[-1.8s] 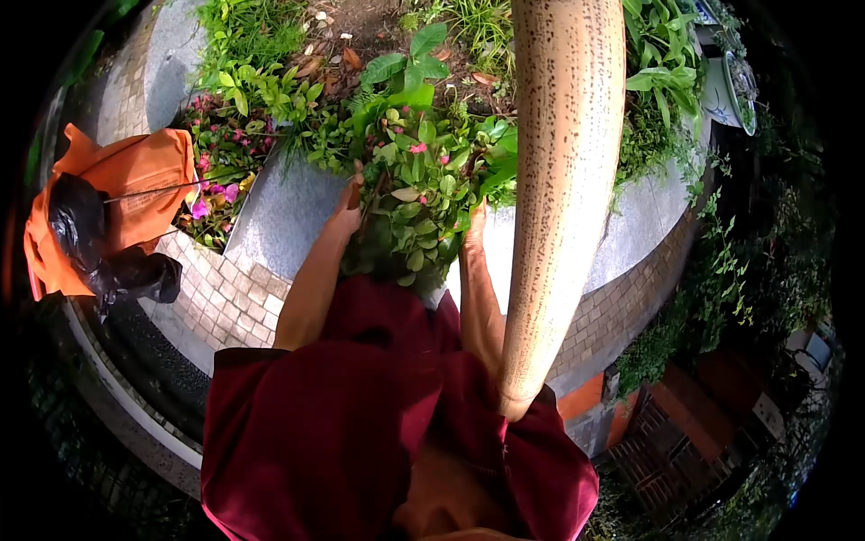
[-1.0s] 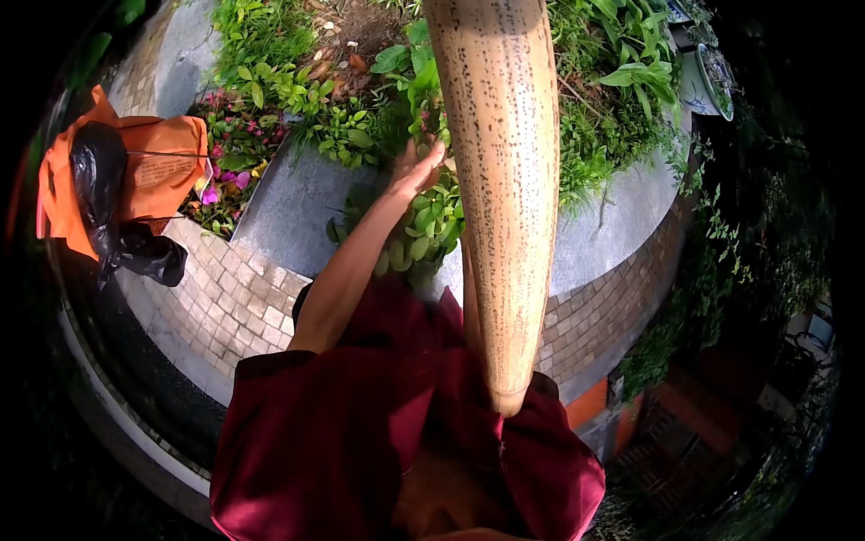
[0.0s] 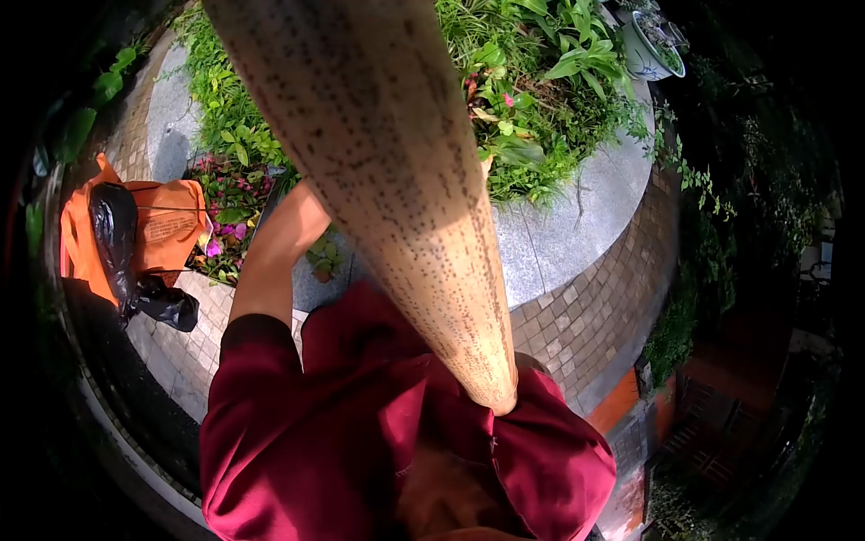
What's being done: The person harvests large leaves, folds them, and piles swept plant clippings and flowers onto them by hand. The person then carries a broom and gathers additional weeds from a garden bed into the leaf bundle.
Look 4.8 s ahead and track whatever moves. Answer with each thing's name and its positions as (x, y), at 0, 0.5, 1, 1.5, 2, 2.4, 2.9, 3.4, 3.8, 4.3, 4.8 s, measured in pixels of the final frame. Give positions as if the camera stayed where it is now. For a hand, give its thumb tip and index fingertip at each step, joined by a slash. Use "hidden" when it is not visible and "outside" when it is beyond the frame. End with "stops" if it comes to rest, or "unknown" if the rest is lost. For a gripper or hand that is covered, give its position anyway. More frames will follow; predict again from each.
bundle of large leaves and plant clippings: (503, 135) (465, 144) (455, 138) (469, 114) (483, 128) (459, 153) (455, 144) (450, 134) (462, 168) (538, 193) (446, 305)
bamboo-handled broom: (385, 176) (261, 177) (241, 172) (385, 125) (393, 150) (249, 167) (229, 196) (276, 137) (261, 146) (388, 160) (678, 284)
left hand: (460, 176)/(450, 91) (444, 174)/(449, 103) (437, 161)/(444, 92) (426, 107)/(439, 47) (421, 139)/(447, 79) (427, 191)/(443, 112) (420, 136)/(444, 98) (414, 113)/(446, 76) (427, 133)/(463, 102) (438, 167)/(468, 140) (411, 276)/(458, 257)
right hand: (480, 159)/(479, 156) (486, 158)/(465, 138) (470, 149)/(484, 154) (483, 163)/(473, 151) (475, 146)/(451, 133) (465, 159)/(448, 141) (451, 166)/(451, 160) (458, 170)/(444, 158) (500, 163)/(489, 149) (492, 230)/(477, 215) (475, 314)/(459, 296)

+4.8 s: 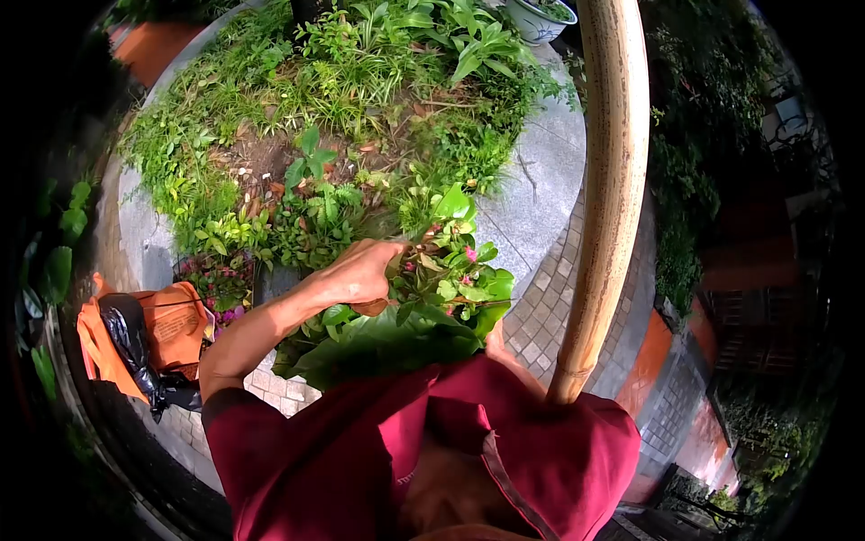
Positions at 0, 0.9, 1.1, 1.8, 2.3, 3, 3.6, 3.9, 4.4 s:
bundle of large leaves and plant clippings: (419, 298) (432, 339) (431, 336) (359, 324) (352, 345) (358, 336) (371, 347) (365, 364) (364, 354)
bamboo-handled broom: (615, 189) (586, 234) (635, 195) (649, 129) (628, 171) (634, 192) (625, 195) (600, 181) (565, 160)
left hand: (379, 283)/(413, 254) (402, 313)/(435, 304) (398, 318)/(424, 309) (428, 355)/(435, 329) (256, 269)/(265, 268) (269, 294)/(286, 282) (348, 338)/(369, 308) (357, 360)/(369, 328) (307, 315)/(283, 301)
right hand: (447, 296)/(429, 287) (485, 269)/(457, 267) (466, 242)/(435, 244) (425, 302)/(408, 297) (409, 324)/(391, 317) (424, 333)/(401, 317) (399, 324)/(379, 258) (407, 336)/(365, 321) (417, 337)/(378, 333)

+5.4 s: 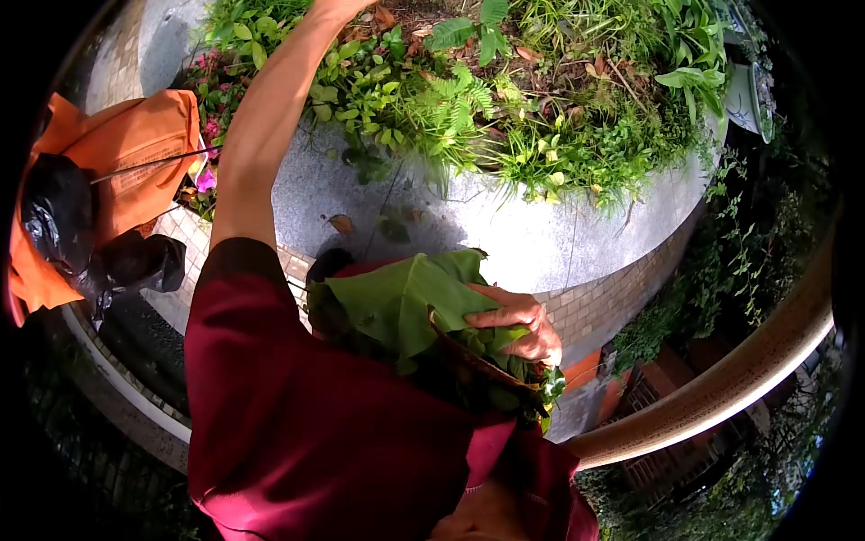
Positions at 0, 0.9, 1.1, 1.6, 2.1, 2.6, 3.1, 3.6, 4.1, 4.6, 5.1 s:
bundle of large leaves and plant clippings: (430, 325) (429, 373) (431, 379) (378, 395) (356, 410) (320, 482) (217, 465) (165, 438) (82, 365) (37, 258) hidden
bamboo-handled broom: (737, 381) (681, 430) (673, 431) (599, 509) (596, 501) (552, 517) outside (157, 472) (40, 239) hidden hidden
long-handled dustpan with orange and black bags: (135, 176) (135, 176) (135, 176) (135, 176) (135, 176) (146, 155) (121, 188) (70, 237) (55, 256) (71, 226) (63, 172)
small loose leafy sprigs: (365, 162) (350, 114) hidden hidden hidden hidden hidden hidden hidden hidden hidden
left hand: outside (362, 112)/(383, 100) (366, 62)/(396, 26) (389, 288)/(414, 286) (338, 237)/(339, 229) unknown
right hand: (495, 358)/(471, 321) (485, 400)/(470, 371) (483, 407)/(469, 377) (413, 423)/(405, 395) (395, 433)/(391, 406) (377, 502)/(345, 473) (240, 475)/(220, 462) (180, 436)/(156, 430) (86, 352)/(73, 351) (42, 246)/(34, 246) unknown

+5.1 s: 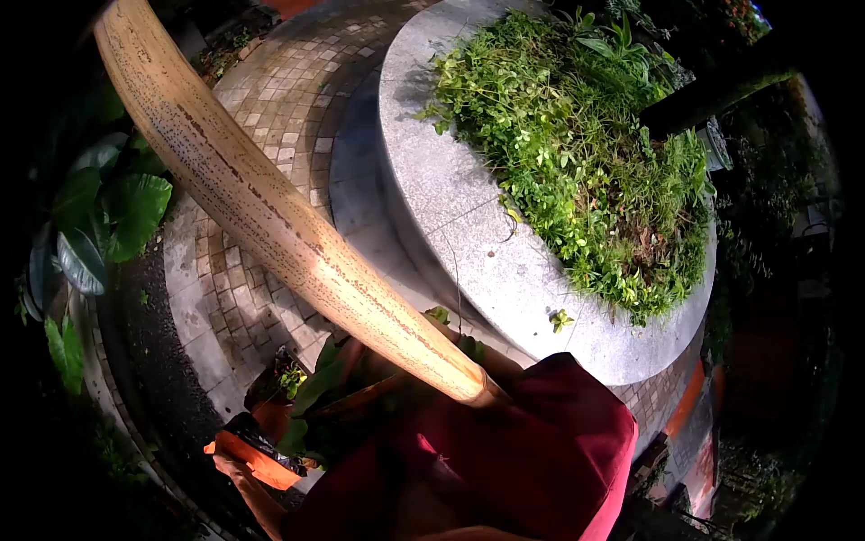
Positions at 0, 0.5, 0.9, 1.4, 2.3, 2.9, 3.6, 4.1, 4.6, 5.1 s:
bundle of large leaves and plant clippings: (354, 392) (246, 190) (261, 108) (283, 83) (437, 110) (413, 78) (398, 84) (406, 87) (365, 61) (304, 64)
bamboo-handled broom: (270, 223) (280, 73) (317, 30) (378, 26) (616, 159) (592, 117) (595, 89) (616, 91) (589, 28) outside
long-handled dustpan with orange and black bags: (268, 422) (195, 276) (220, 179) (237, 148) hidden hidden (218, 116) stops
tangle of leafy vine weeds: (507, 135) (507, 135) (507, 135) (507, 135) (516, 145) (483, 47) (415, 138) (415, 147) (420, 104) (358, 97)
left hand: (240, 460)/(245, 455) (173, 286)/(182, 288) (193, 204)/(197, 213) (234, 156)/(230, 156) (508, 121)/(523, 108) outside (432, 105)/(434, 97) (434, 94)/(436, 90) (374, 41)/(396, 30) (306, 53)/(321, 47)
right hand: (385, 368)/(355, 356) (290, 186)/(275, 171) (289, 115)/(283, 103) (304, 92)/(304, 82) (439, 118)/(439, 106) (428, 89)/(423, 80) (411, 93)/(407, 83) (415, 96)/(412, 84) (389, 64)/(387, 56) (330, 68)/(339, 37)

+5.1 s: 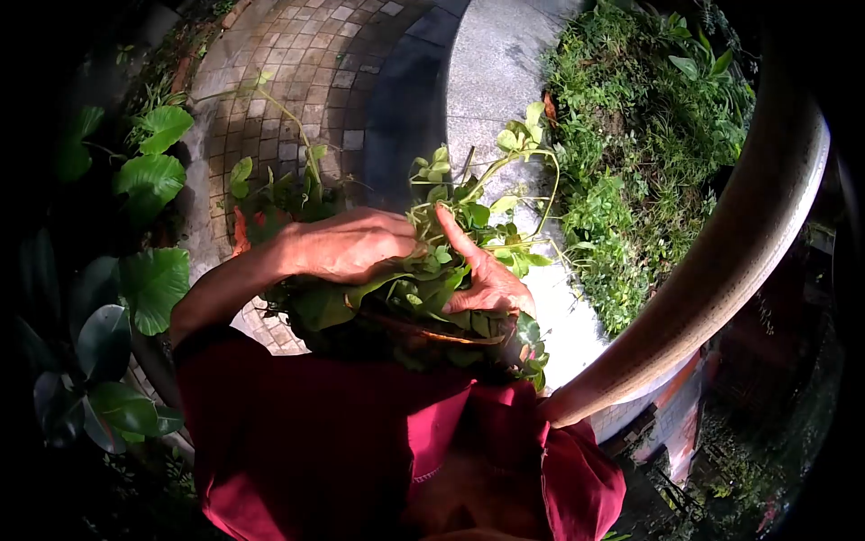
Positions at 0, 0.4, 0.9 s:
bundle of large leaves and plant clippings: (406, 311) (379, 319) (358, 302)
bamboo-handled broom: (730, 264) (739, 216) (692, 114)
tangle of leafy vine weeds: (439, 216) (346, 229) (299, 260)
left hand: (393, 265)/(417, 256) (374, 290)/(389, 282) (174, 280)/(173, 266)
right hand: (443, 312)/(436, 209) (429, 312)/(395, 244) (416, 293)/(377, 258)

